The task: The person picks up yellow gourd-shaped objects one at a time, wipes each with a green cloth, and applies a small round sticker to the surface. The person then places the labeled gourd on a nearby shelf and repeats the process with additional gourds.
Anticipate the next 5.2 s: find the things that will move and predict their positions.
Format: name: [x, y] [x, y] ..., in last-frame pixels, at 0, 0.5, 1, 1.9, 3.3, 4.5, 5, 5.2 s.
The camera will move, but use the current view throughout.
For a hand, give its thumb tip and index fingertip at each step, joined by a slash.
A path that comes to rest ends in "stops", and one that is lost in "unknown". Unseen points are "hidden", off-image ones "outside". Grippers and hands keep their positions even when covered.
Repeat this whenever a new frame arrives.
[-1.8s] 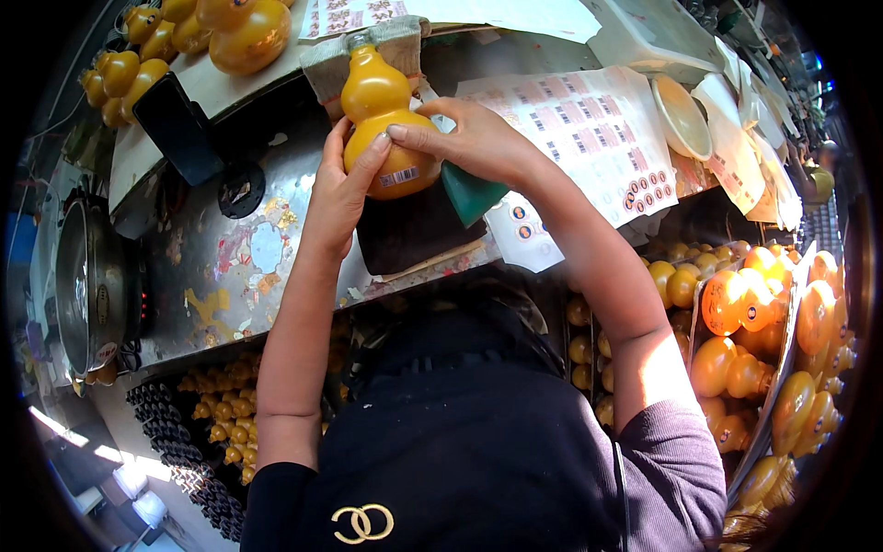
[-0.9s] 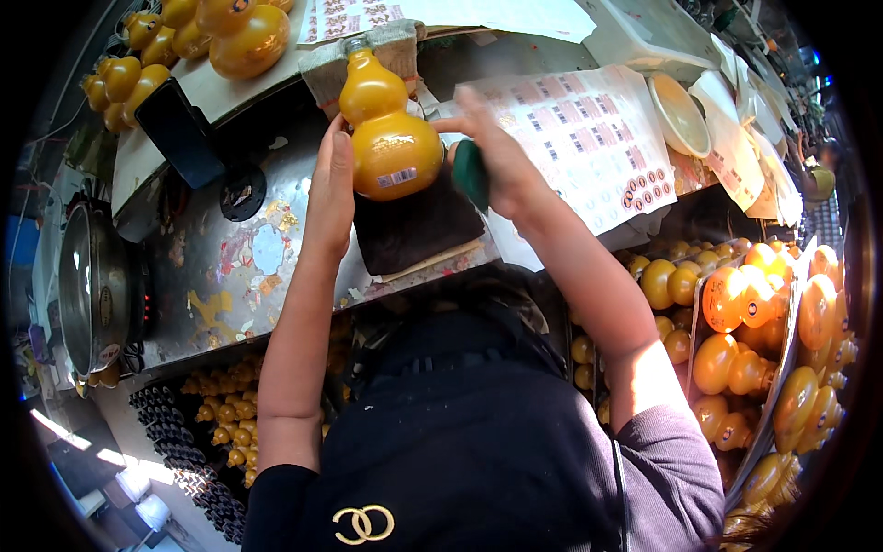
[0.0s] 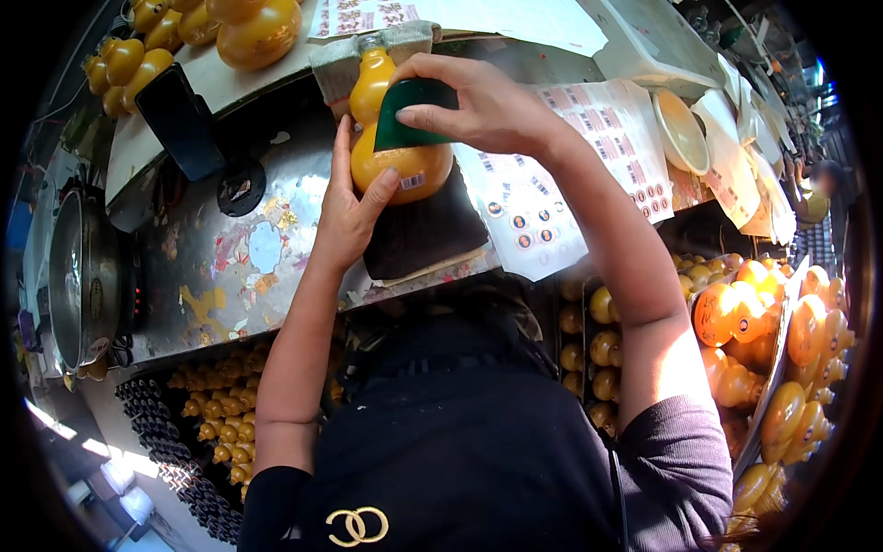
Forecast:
flat green squeegee: [411, 112] [400, 94] [407, 231] [377, 214] [584, 231] [540, 106] [491, 279] [488, 303]
gold lettering decal: hidden hidden hidden hidden hidden [507, 31] [413, 126] [412, 142]
left hand: [396, 166]/[350, 118] [364, 154]/[356, 122] [349, 142]/[356, 119] [355, 139]/[369, 117] [413, 200]/[373, 119] [408, 198]/[359, 129] [399, 202]/[359, 127] [400, 209]/[351, 126]
right hand: [405, 116]/[400, 82] [399, 111]/[394, 74] [432, 237]/[424, 221] [402, 230]/[370, 217] [588, 178]/[566, 190] [524, 52]/[521, 38] [428, 211]/[440, 127] [412, 241]/[436, 144]

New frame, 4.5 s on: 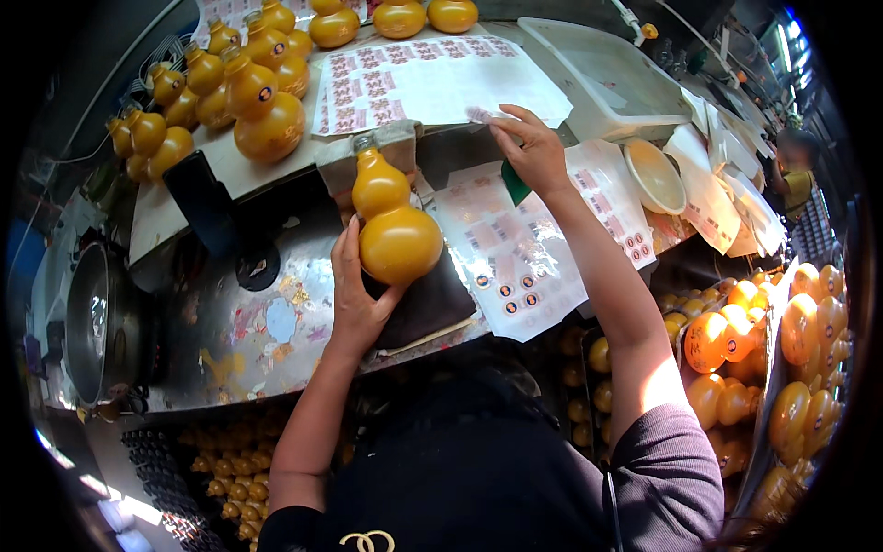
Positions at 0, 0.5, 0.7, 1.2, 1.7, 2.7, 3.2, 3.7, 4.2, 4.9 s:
flat green squeegee: [515, 182] [478, 343] [477, 363] [478, 303] [466, 285] [467, 289] [470, 293] [470, 291] [462, 247] [452, 266]
gold lettering decal: [480, 116] [403, 217] [403, 231] [388, 239] stops
left hand: [404, 278]/[359, 220] [397, 281]/[359, 218] [398, 288]/[352, 217] [384, 256]/[354, 209] [378, 259]/[360, 215] [375, 257]/[357, 216] [380, 263]/[360, 220] unknown
right hand: [496, 134]/[493, 121] [421, 289]/[425, 217] [409, 315]/[423, 232] [415, 259]/[437, 213] [417, 236]/[410, 240] [415, 247]/[414, 232] [418, 249]/[417, 237] [420, 247]/[417, 237] [462, 245]/[457, 233] [451, 258]/[458, 254]

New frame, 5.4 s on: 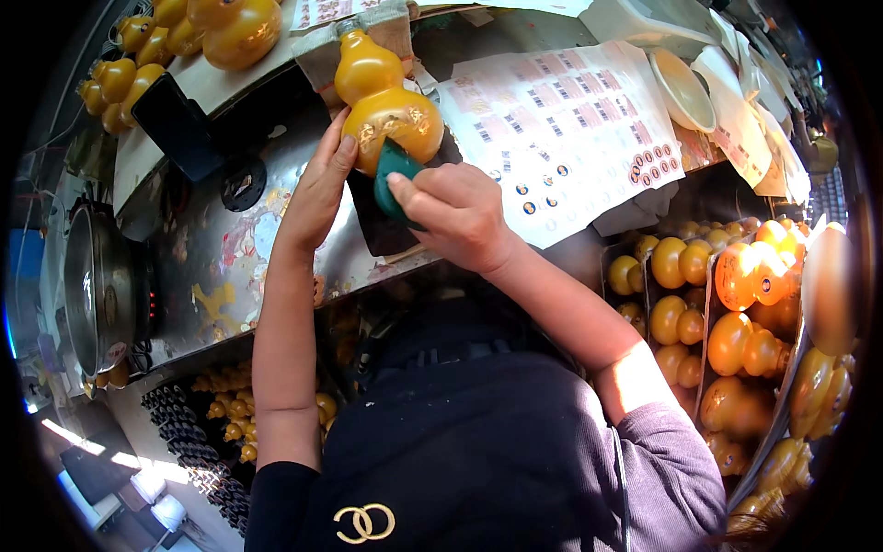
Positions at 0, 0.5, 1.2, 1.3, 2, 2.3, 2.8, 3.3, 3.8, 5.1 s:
flat green squeegee: [396, 182] [434, 169] [470, 161] [471, 163] [487, 170] [490, 166] [480, 179] [464, 178] [467, 174] [399, 94]
left hand: [347, 133]/[357, 109] [337, 132]/[344, 109] [350, 122]/[361, 109] [347, 121]/[360, 108] [342, 136]/[349, 110] [341, 135]/[348, 109] [334, 130]/[354, 109] [338, 127]/[354, 110] [325, 130]/[351, 111] [331, 126]/[351, 102]
right hand: [411, 198]/[400, 190] [442, 164]/[437, 164] [404, 104]/[403, 113] [404, 102]/[402, 111] [423, 128]/[409, 107] [421, 119]/[408, 113] [407, 109]/[405, 118] [410, 101]/[404, 114] [420, 94]/[405, 110] [394, 103]/[396, 74]

